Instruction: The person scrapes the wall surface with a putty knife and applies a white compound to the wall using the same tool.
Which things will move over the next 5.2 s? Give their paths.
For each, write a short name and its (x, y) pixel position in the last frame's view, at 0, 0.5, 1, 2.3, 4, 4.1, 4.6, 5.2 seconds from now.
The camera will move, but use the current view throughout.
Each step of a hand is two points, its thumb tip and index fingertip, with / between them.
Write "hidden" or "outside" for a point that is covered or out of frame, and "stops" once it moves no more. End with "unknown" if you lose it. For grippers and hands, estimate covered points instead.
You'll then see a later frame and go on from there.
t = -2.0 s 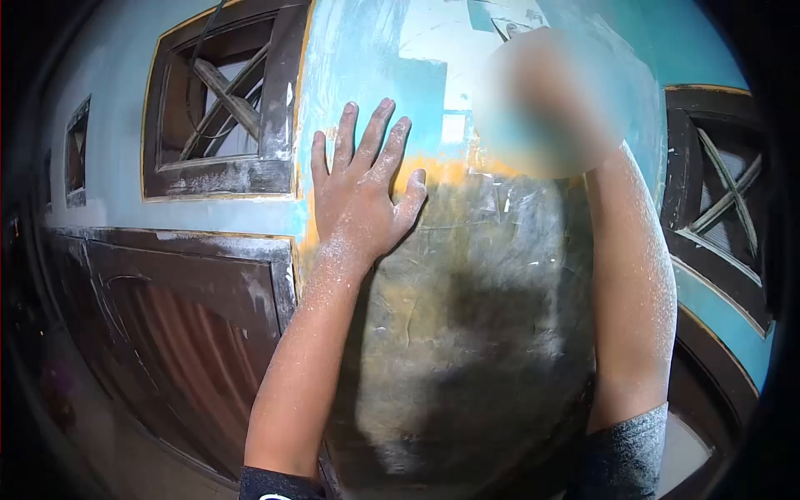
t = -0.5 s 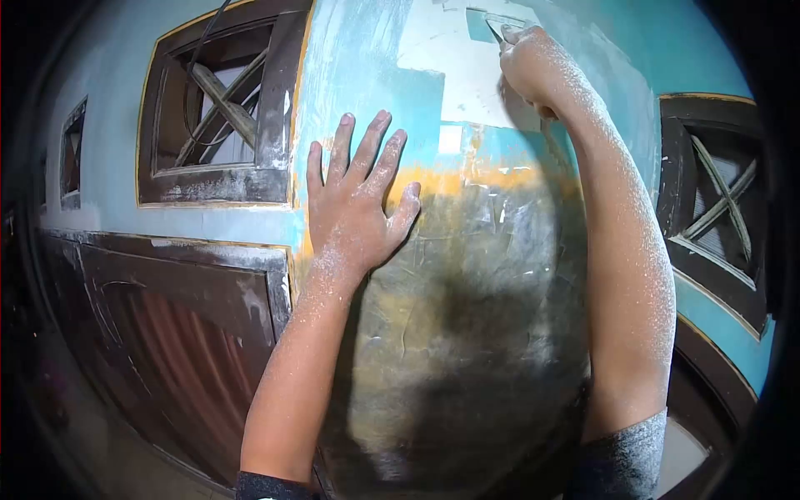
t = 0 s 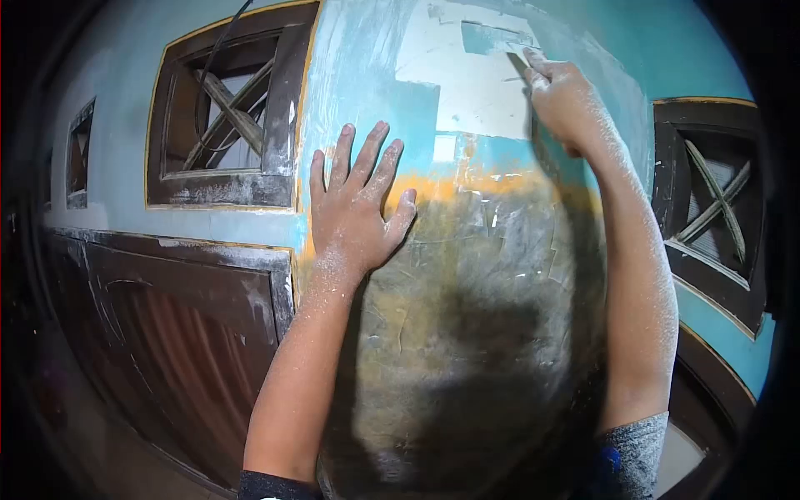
metal putty knife: (530, 65) (522, 77) (516, 59) (522, 64) (468, 35) (468, 51) (461, 54) (465, 63)
right hand: (535, 81)/(532, 67) (527, 92)/(528, 87) (521, 82)/(531, 78) (528, 84)/(519, 50) (486, 71)/(482, 57) (480, 76)/(477, 65) (467, 70)/(464, 58) (480, 110)/(478, 97)

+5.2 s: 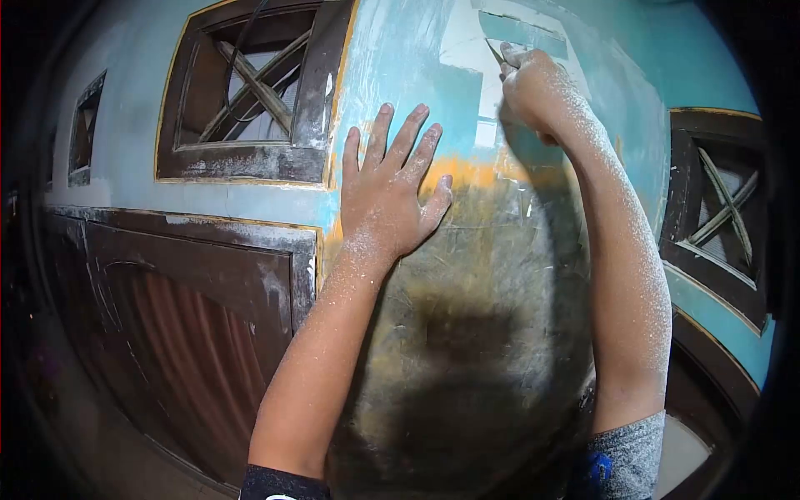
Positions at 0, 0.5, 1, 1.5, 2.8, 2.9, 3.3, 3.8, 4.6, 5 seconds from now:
metal putty knife: (505, 55) (491, 34) (498, 57) (487, 39) (536, 68) (532, 61) (527, 59) (520, 55) (510, 54) (502, 56)
right hand: (518, 101)/(514, 89) (488, 46)/(487, 45) (512, 86)/(513, 85) (487, 60)/(493, 65) (540, 79)/(532, 63) (537, 76)/(533, 67) (538, 95)/(538, 83) (528, 74)/(529, 77) (557, 91)/(540, 66) (519, 78)/(531, 77)

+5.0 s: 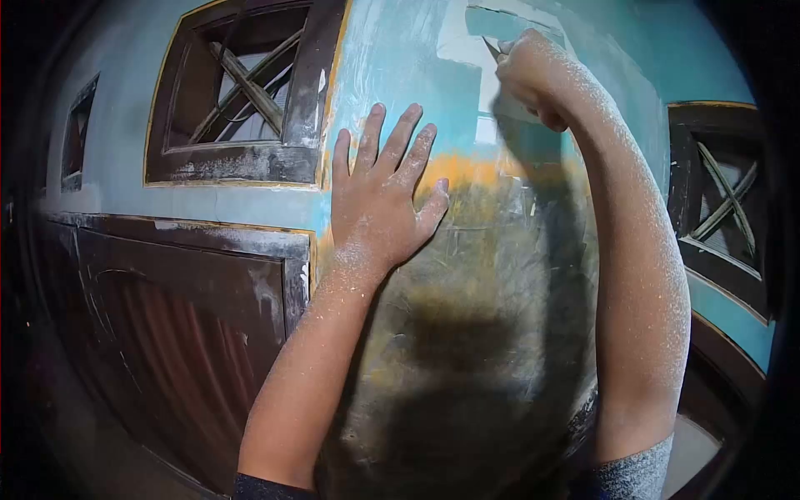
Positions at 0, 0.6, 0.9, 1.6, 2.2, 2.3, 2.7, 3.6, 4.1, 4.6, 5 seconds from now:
metal putty knife: (500, 51) (492, 52) (523, 58) (542, 56) (564, 67) (566, 61) (566, 63) (558, 65) (608, 114) (607, 131) (593, 129)
right hand: (518, 73)/(529, 73) (510, 73)/(524, 79) (531, 68)/(532, 71) (556, 70)/(558, 77) (584, 80)/(587, 94) (581, 76)/(585, 87) (588, 82)/(592, 99) (573, 78)/(570, 81) (613, 129)/(606, 109) (610, 145)/(603, 132) (598, 150)/(589, 135)

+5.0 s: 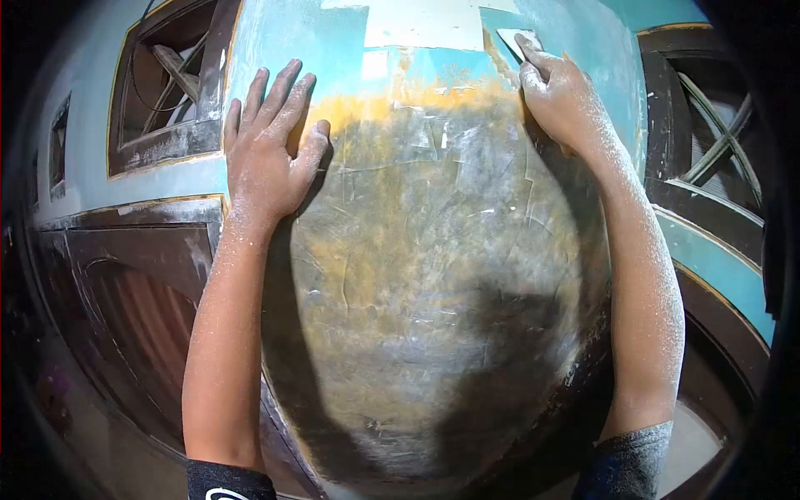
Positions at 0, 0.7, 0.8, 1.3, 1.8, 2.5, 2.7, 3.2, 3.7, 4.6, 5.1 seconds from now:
metal putty knife: (524, 47) (515, 68) (513, 57) (490, 123) (454, 172) (526, 113) (534, 93) (551, 59) (546, 35) (535, 49) (506, 85)
left hand: (316, 122)/(312, 75) (318, 124)/(311, 76) (317, 124)/(313, 76) (315, 123)/(311, 77) (319, 126)/(312, 79) (314, 125)/(311, 77) (314, 124)/(310, 76) (326, 106)/(320, 57) (331, 70)/(321, 25) stops
right hand: (531, 69)/(524, 58) (517, 97)/(514, 84) (517, 93)/(513, 83) (486, 159)/(483, 137) (465, 222)/(461, 156) (539, 132)/(536, 118) (543, 117)/(540, 99) (554, 85)/(549, 73) (550, 58)/(547, 50) (543, 73)/(541, 66) (513, 121)/(512, 111)

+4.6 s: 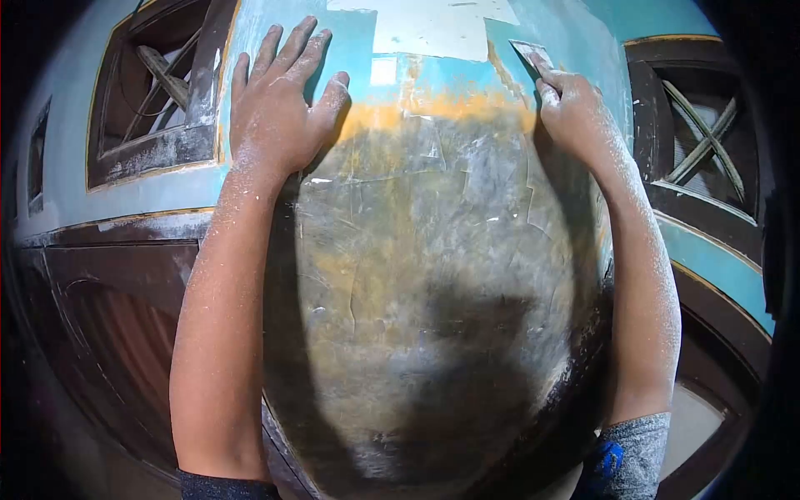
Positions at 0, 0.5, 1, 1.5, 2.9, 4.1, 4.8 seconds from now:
metal putty knife: (535, 61) (511, 96) (499, 87) (481, 76) (436, 75) (413, 72) (393, 70)
left hand: (335, 78)/(326, 32) (336, 78)/(326, 32) (334, 78)/(328, 31) (334, 80)/(327, 32) (342, 100)/(322, 40) stops
right hand: (543, 85)/(539, 77) (519, 132)/(514, 122) (507, 117)/(506, 115) (495, 105)/(491, 103) (453, 98)/(446, 86) (432, 105)/(426, 91) (409, 109)/(409, 94)

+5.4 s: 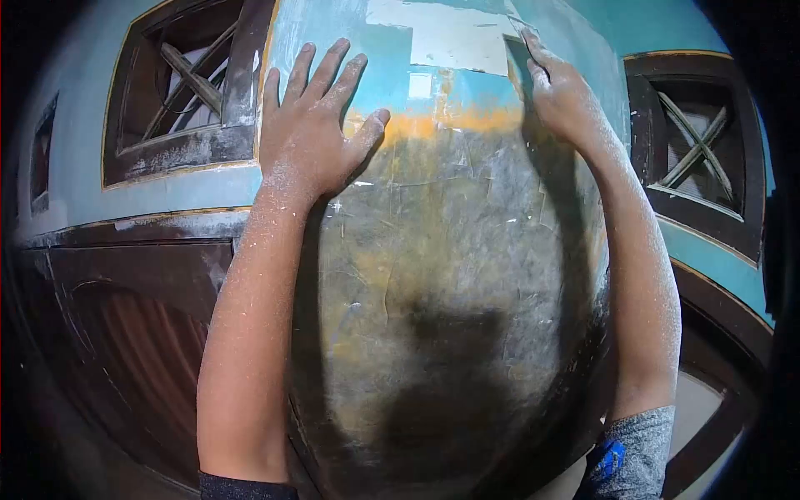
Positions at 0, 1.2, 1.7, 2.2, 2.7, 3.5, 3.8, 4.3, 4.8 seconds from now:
metal putty knife: (529, 41) outside outside (455, 9) (433, 19) (525, 38) (546, 61) (522, 88) (521, 93)
right hand: (532, 64)/(523, 47) (479, 9)/(476, 2) outside (466, 35)/(460, 20) (451, 44)/(439, 24) (535, 59)/(530, 45) (554, 81)/(547, 68) (534, 125)/(521, 97) (537, 121)/(522, 104)

